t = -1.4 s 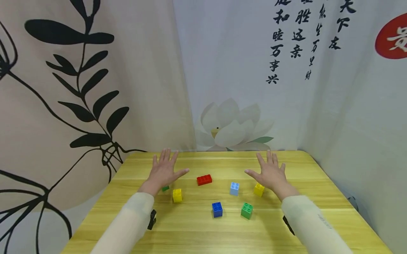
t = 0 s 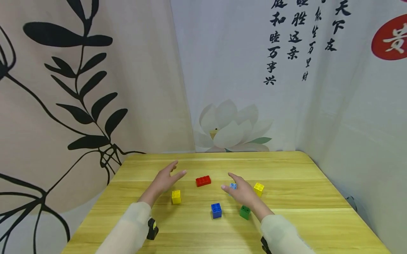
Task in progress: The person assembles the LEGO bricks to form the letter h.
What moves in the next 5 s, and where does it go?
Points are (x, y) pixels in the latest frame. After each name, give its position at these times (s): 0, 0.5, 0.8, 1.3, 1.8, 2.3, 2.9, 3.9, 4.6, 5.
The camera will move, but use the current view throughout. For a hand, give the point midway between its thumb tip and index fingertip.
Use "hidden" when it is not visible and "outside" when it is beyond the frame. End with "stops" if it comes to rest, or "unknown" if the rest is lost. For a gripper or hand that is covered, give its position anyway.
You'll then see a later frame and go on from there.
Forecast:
yellow square brick: (176, 197) (176, 197) (176, 197) (176, 197) (176, 197) (176, 197) (176, 198) (181, 192) (191, 189) (195, 188)
dark blue square brick: (216, 210) (216, 210) (216, 210) (216, 210) (216, 210) (216, 210) (212, 206) (208, 203) stops
left hand: (178, 165) (175, 173) (174, 176) (173, 181) (170, 188) (171, 192) (171, 195) (177, 189) (187, 186) (192, 185)
right hand: (221, 179) (216, 189) (212, 195) (212, 203) (213, 207) (213, 206) (209, 203) (205, 200) stops

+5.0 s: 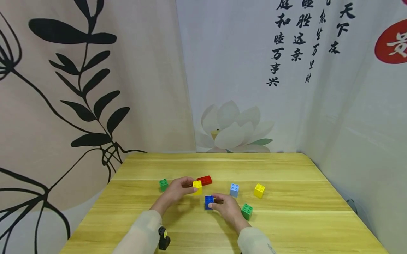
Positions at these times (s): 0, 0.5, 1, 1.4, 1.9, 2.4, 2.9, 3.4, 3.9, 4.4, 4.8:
yellow square brick: (197, 188) (204, 188) (205, 191) (206, 192) (207, 194) stops
left hand: (193, 185) (200, 186) (201, 189) (202, 191) (203, 192) stops

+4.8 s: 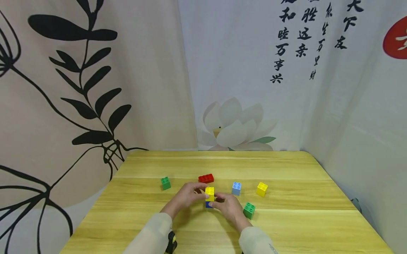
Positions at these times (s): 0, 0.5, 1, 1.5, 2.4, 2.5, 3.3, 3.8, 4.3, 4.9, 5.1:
yellow square brick: (210, 194) (209, 194) (210, 195) (210, 195) (204, 192) (204, 192) (203, 192) (192, 192) (187, 192) stops
dark blue square brick: (209, 204) (209, 204) (209, 204) (209, 205) (204, 203) (204, 203) (203, 202) (192, 202) (187, 202) stops
left hand: (206, 192) (206, 191) (206, 192) (206, 192) (200, 189) (200, 189) (199, 190) (188, 189) (182, 186) (195, 173) (204, 173)
right hand: (207, 199) (207, 199) (207, 199) (207, 198) (207, 198) (207, 198) (212, 186) (237, 177) (256, 174) (267, 179) (267, 180)

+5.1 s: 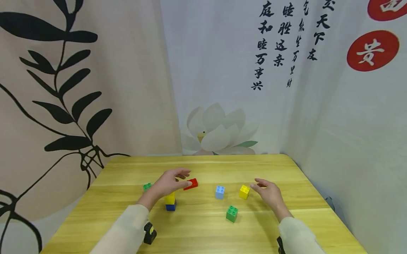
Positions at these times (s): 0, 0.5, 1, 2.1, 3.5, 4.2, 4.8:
green square brick: (232, 214) (232, 214) (232, 214) (232, 213) (226, 210) (218, 207) (226, 218)
yellow square brick: (244, 192) (244, 192) (244, 192) (244, 191) (244, 192) (244, 192) (254, 198)
left hand: (188, 177) (207, 190) (222, 203) (227, 209) (222, 208) (213, 206) (220, 216)
right hand: (250, 182) (249, 185) (245, 186) (243, 189) (243, 190) (243, 190) (252, 197)

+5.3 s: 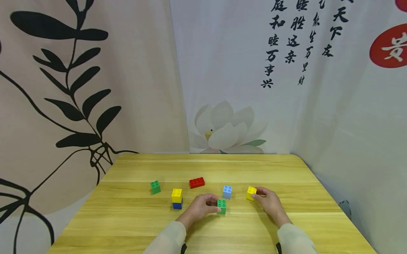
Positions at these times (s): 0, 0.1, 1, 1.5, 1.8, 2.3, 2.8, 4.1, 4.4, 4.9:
yellow square brick: (251, 193) (251, 193) (242, 190) (237, 189) (234, 190) (229, 192) (225, 195) (222, 199) stops
right hand: (250, 191) (249, 191) (241, 188) (236, 187) (231, 189) (227, 190) (223, 193) (220, 197) stops

